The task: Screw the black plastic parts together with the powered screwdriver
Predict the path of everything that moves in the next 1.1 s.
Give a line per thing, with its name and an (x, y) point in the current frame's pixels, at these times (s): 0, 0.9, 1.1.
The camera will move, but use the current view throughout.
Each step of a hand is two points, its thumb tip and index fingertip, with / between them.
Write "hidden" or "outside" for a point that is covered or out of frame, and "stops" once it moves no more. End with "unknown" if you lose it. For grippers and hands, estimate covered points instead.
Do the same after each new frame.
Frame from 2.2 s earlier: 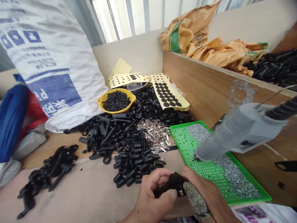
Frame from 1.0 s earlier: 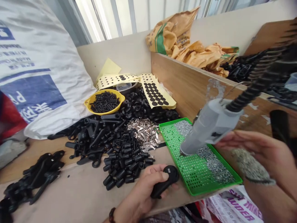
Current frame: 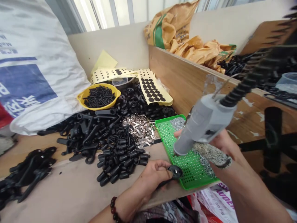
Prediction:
grey powered screwdriver: (213, 132) (231, 150) (233, 152)
assembled black plastic handle: (172, 173) (172, 167) (172, 167)
left hand: (176, 175)/(175, 174) (175, 167)/(176, 167) (175, 167)/(175, 167)

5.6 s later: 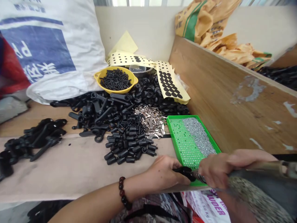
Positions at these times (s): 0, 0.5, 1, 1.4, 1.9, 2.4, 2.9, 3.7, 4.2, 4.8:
grey powered screwdriver: (262, 189) hidden hidden hidden (191, 130) stops
small silver metal strip: hidden hidden hidden hidden hidden hidden (148, 120) (143, 125) (139, 129) (141, 125)

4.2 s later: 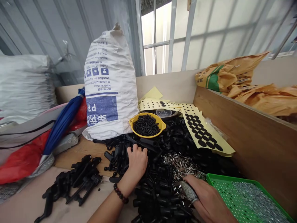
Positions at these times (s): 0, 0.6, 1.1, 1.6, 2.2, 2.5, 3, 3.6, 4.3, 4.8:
round black plastic cap: hidden (169, 177) (182, 194) (184, 195) (185, 195) (189, 208) (187, 203) (190, 207) outside outside
small silver metal strip: (178, 185) (184, 186) (192, 193) (194, 193) (196, 197) (199, 207) hidden hidden outside outside
left hand: (145, 156)/(147, 155) (170, 179)/(171, 171) (185, 197)/(184, 182) (187, 202)/(187, 183) (188, 198)/(189, 184) (187, 205)/(199, 199) (185, 210)/(195, 205) (192, 218)/(198, 205) outside outside
right hand: (194, 192)/(183, 190) (199, 196)/(188, 189) (206, 204)/(197, 198) (211, 205)/(199, 196) (215, 217)/(198, 199) outside/(197, 210) (211, 219)/(193, 207) outside/(195, 218) outside/(194, 222) outside

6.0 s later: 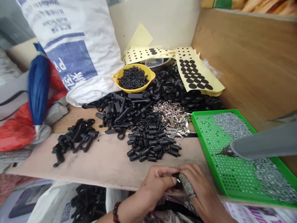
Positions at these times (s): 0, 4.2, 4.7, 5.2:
round black plastic cap: (177, 181) (191, 161) (189, 164) (194, 157)
small silver metal strip: (178, 181) (197, 160) hidden hidden
black plastic cylindrical sleeve: hidden (176, 157) (181, 162) (184, 156)
left hand: (183, 182)/(183, 174) (173, 151)/(180, 156) (182, 155)/(186, 163) (183, 161)/(188, 154)
right hand: (188, 184)/(178, 182) (196, 172)/(187, 155) (193, 174)/(196, 177) (190, 155)/(193, 166)

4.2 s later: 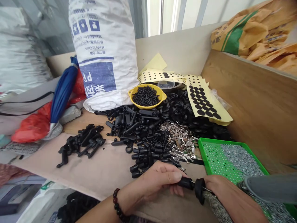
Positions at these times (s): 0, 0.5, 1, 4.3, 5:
round black plastic cap: (200, 190) (197, 193) (203, 187) hidden (199, 169)
black plastic cylindrical sleeve: (185, 183) (189, 188) (192, 182) hidden (193, 165)
black plastic lever arm: hidden hidden hidden (127, 146) (181, 177)
left hand: (183, 175)/(188, 183) (192, 181)/(194, 192) (192, 188)/(197, 181) (127, 151)/(132, 145) (186, 185)/(188, 157)
right hand: (205, 204)/(196, 183) (202, 205)/(205, 210) (198, 183)/(200, 197) unknown

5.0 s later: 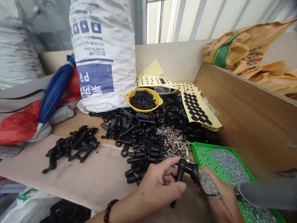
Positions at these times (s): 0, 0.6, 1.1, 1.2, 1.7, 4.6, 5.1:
round black plastic cap: (195, 173) (197, 173) (193, 174) (193, 174) (189, 179) (224, 214) (223, 216)
black plastic lever arm: (178, 181) (187, 185) (183, 182) (183, 181) (182, 181) (208, 217) (207, 216)
left hand: (183, 189)/(185, 161) (193, 191)/(190, 162) (189, 189)/(189, 169) (188, 189)/(191, 171) (190, 190)/(190, 180) (226, 213)/(222, 213) (218, 214)/(221, 215)
right hand: (198, 176)/(193, 178) (194, 171)/(195, 181) (192, 179)/(196, 190) (192, 179)/(194, 189) (193, 187)/(189, 190) unknown

